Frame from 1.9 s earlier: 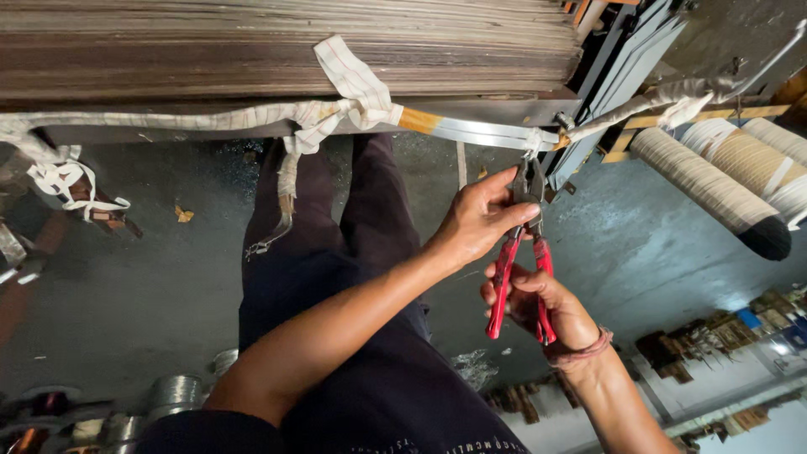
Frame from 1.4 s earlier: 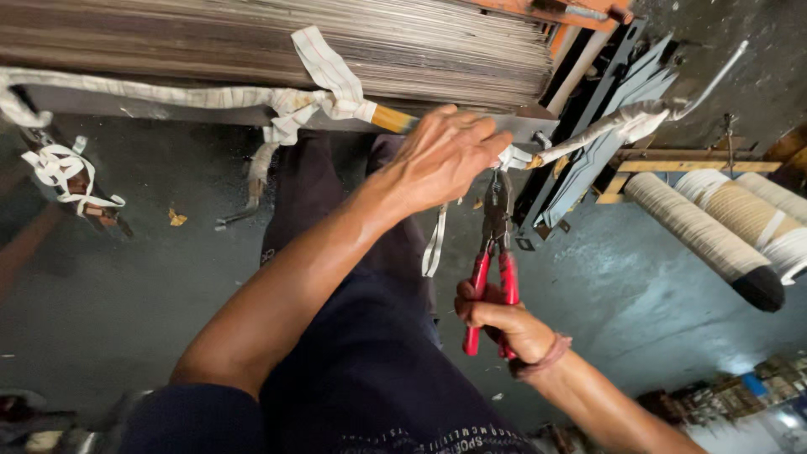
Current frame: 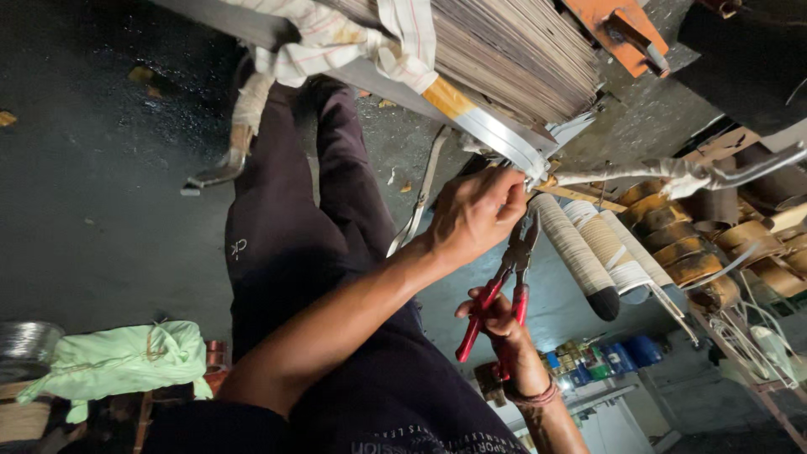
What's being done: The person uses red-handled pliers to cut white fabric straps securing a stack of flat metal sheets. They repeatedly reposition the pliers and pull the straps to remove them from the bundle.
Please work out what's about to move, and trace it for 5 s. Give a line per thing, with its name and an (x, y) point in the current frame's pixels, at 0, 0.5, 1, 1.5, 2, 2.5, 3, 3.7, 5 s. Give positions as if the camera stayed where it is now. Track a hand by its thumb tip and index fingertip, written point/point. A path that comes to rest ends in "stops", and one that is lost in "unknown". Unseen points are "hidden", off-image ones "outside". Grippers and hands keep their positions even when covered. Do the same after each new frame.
red-handled pliers: (508, 284) (525, 271) (517, 266) (495, 260) (468, 223) (381, 202) (315, 77) (353, 131) (334, 138)
left hand: (517, 189)/(516, 181) (539, 235)/(546, 212) (526, 228)/(534, 215) (510, 232)/(517, 212) (492, 202)/(490, 162) (527, 176)/(493, 163) unknown
right hand: (493, 322)/(471, 295) (521, 317)/(483, 282) (499, 302)/(485, 289) (472, 308)/(459, 273) (434, 241)/(445, 229) (346, 212)/(355, 208) (273, 79)/(283, 90) (316, 173)/(338, 161) (300, 162)/(314, 173)

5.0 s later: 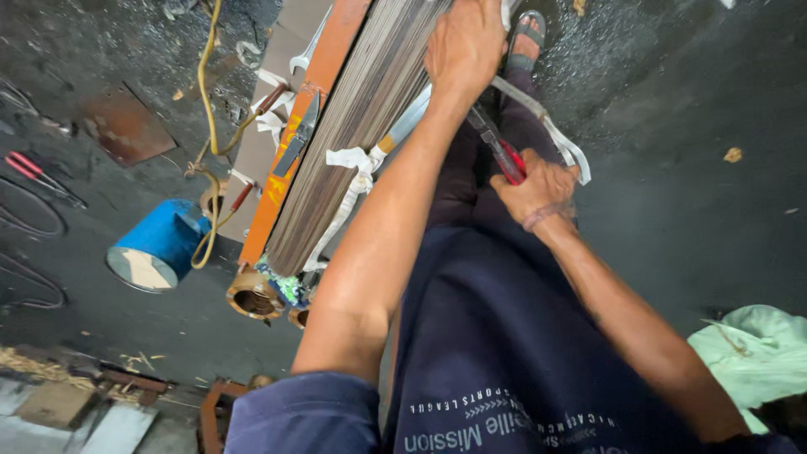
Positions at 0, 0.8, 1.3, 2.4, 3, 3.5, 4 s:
red-handled pliers: (497, 144) (449, 132) (583, 135) outside outside outside outside
left hand: outside/(490, 26) outside/(485, 16) (547, 124)/(532, 107) outside (424, 4)/(389, 14) outside (534, 8)/(491, 28)
right hand: (496, 182)/(519, 171) (442, 166)/(457, 158) (587, 180)/(598, 147) outside (752, 3)/outside (699, 2)/outside outside

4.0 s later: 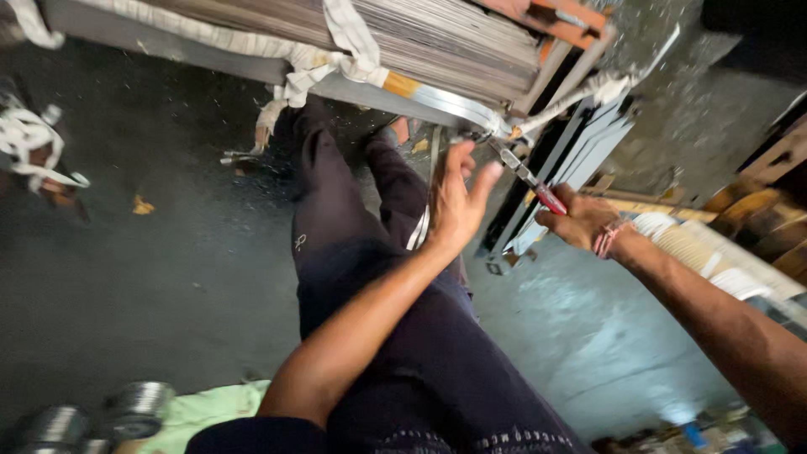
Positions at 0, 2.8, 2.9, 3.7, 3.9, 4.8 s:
red-handled pliers: (527, 177) (488, 165) (500, 178) (460, 218) (454, 217) (557, 179)
right hand: (540, 220)/(552, 196) (496, 204)/(500, 182) (503, 209)/(507, 191) (450, 235)/(446, 234) (441, 237)/(437, 233) (506, 192)/(525, 179)

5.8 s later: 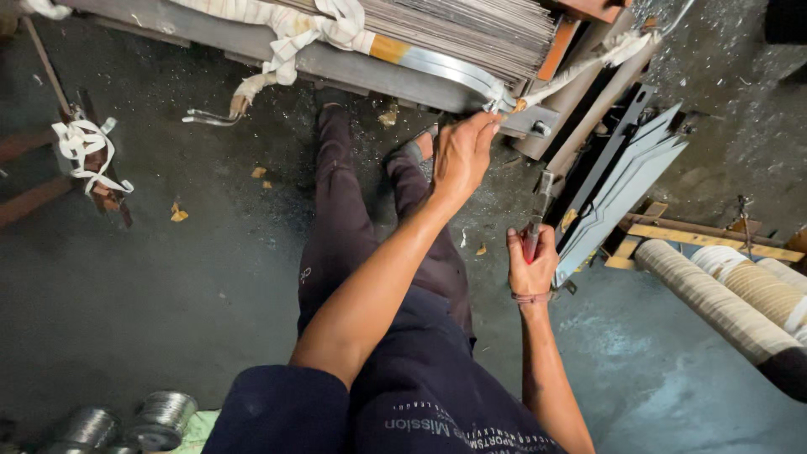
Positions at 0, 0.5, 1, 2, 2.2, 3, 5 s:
red-handled pliers: (537, 218) (616, 153) (665, 101) (532, 292) (470, 174) (526, 221) (638, 78)
left hand: (495, 124)/(495, 117) (461, 136)/(462, 130) (476, 52)/outside (457, 53)/(502, 5) (454, 60)/(498, 12) (479, 62)/outside (521, 24)/outside
right hand: (515, 229)/(528, 235) (573, 167)/(581, 159) (629, 75)/(639, 83) (468, 204)/(468, 203) (452, 169)/(443, 173) (492, 233)/(492, 242) (666, 181)/(671, 199)

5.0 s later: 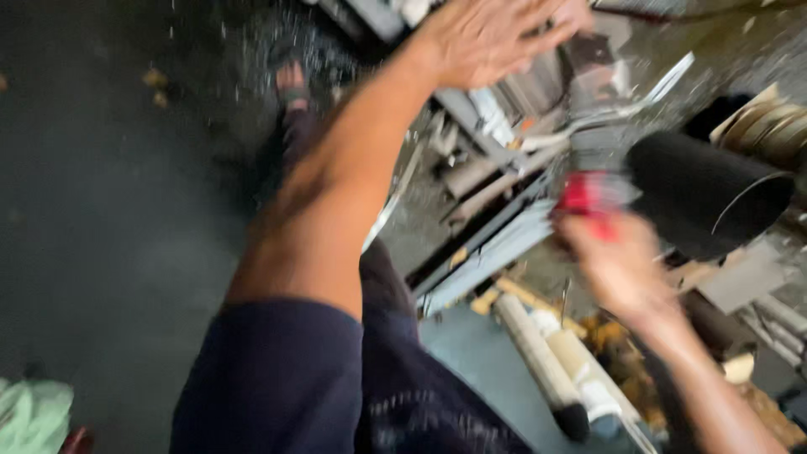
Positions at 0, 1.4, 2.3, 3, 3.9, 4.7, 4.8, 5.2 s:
red-handled pliers: (590, 158) (636, 121) (633, 183) (443, 232) (445, 200) (433, 191) (435, 193) (439, 206)
left hand: (530, 68)/(575, 22) (413, 145)/(417, 120) (426, 127)/(440, 113) (424, 169)/(424, 158) (452, 182)/(445, 175) (449, 179)/(442, 188) (454, 181)/(451, 181) (470, 190)/(469, 204)
right hand: (582, 245)/(575, 261) (600, 115)/(596, 99) (601, 164)/(580, 153) (425, 248)/(430, 245) (438, 210)/(470, 189) (422, 198)/(438, 192) (425, 198)/(439, 196) (422, 220)/(449, 210)

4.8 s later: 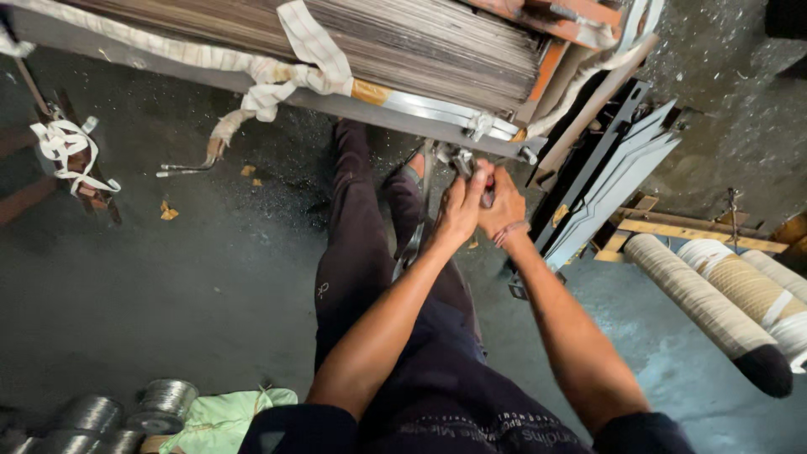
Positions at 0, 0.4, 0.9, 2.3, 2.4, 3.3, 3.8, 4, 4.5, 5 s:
red-handled pliers: (479, 180) (488, 191) (484, 177) (500, 193) (496, 189) (485, 194) (472, 189) (465, 183) (475, 187) (470, 190)
left hand: (487, 167)/(490, 163) (507, 169)/(516, 181) (500, 152)/(507, 182) (467, 172)/(455, 152) (464, 165)/(456, 139) (478, 162)/(473, 154) (477, 138)/(480, 130) (474, 133)/(478, 124) (470, 132)/(479, 122) (468, 139)/(476, 129)
right hand: (473, 188)/(490, 177) (480, 208)/(506, 187) (478, 227)/(505, 183) (510, 203)/(525, 188) (505, 203)/(520, 185) (457, 222)/(473, 213) (447, 217)/(463, 206) (443, 212)/(459, 202) (451, 221)/(469, 212) (450, 211)/(463, 205)

